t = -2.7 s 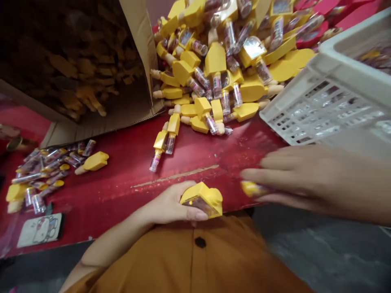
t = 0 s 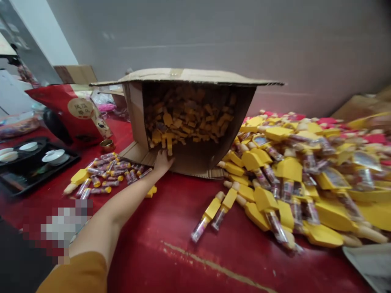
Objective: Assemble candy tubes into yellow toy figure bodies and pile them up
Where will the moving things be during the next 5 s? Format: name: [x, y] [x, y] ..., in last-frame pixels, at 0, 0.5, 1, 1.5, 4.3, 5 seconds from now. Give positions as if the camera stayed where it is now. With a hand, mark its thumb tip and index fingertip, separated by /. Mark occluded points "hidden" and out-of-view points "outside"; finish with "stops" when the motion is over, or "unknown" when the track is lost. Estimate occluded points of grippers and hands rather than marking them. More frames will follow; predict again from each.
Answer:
yellow toy figure body: hidden [182, 148] [234, 233] outside outside outside
left hand: [174, 158]/[169, 150] [178, 155]/[181, 154] [242, 242]/[241, 226] outside outside outside

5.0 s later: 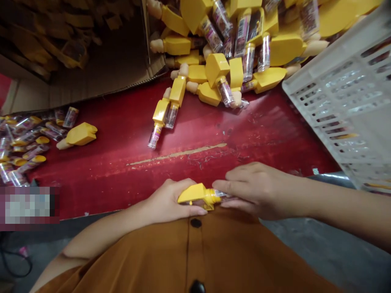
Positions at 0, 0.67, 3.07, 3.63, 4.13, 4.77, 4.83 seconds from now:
yellow toy figure body: hidden hidden hidden hidden [162, 190] [176, 217] [177, 216]
clear candy tube with yellow cap: hidden hidden hidden hidden [248, 143] [202, 211] [200, 210]
left hand: [205, 213]/[201, 197] [190, 200]/[190, 188] unknown
right hand: [225, 202]/[217, 191] [210, 199]/[213, 196] unknown

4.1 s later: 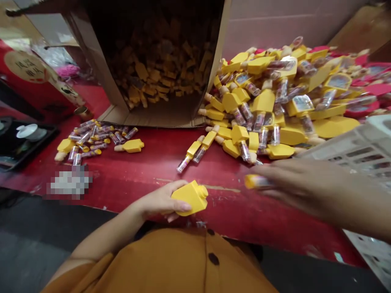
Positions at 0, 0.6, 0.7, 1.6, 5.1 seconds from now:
yellow toy figure body: [190, 198] [189, 231] [189, 232] [193, 215] hidden
clear candy tube with yellow cap: [259, 182] [214, 232] [213, 232] [214, 219] hidden
left hand: [193, 206]/[197, 192] [194, 249]/[191, 234] [194, 247]/[190, 232] [193, 224]/[188, 213] [186, 159]/[188, 155]
right hand: [258, 186]/[249, 176] [203, 241]/[212, 243] [200, 240]/[213, 248] [205, 221]/[209, 222] unknown

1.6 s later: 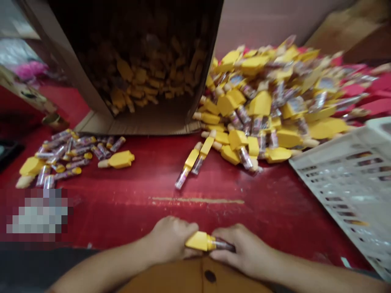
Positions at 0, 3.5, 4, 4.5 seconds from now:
left hand: [199, 254]/[192, 238] [184, 172]/[185, 167] [183, 172]/[185, 167] [167, 166]/[169, 162]

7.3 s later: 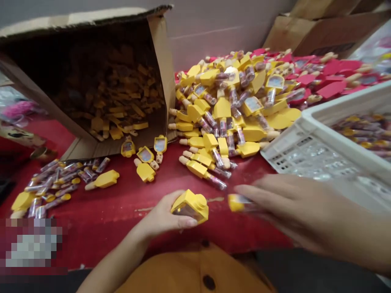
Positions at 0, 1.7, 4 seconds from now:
yellow toy figure body: [190, 208] [186, 230] [214, 129]
clear candy tube with yellow cap: hidden [206, 233] [223, 145]
yellow toy figure body: [145, 172] [145, 172] [182, 240]
left hand: [197, 222]/[194, 204] [179, 225]/[182, 223] [178, 242]/[194, 261]

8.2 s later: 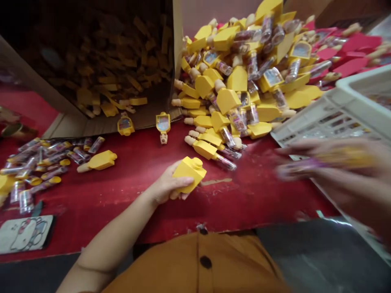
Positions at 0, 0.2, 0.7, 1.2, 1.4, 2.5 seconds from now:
yellow toy figure body: [189, 174] [200, 188] [205, 199] [205, 193] [204, 193] hidden
clear candy tube with yellow cap: hidden [229, 181] [227, 197] [225, 196] [220, 192] hidden
left hand: [194, 179]/[196, 169] [208, 199]/[204, 186] [210, 205]/[205, 195] [195, 184]/[199, 185] [195, 185]/[198, 185] [164, 135]/[165, 127]

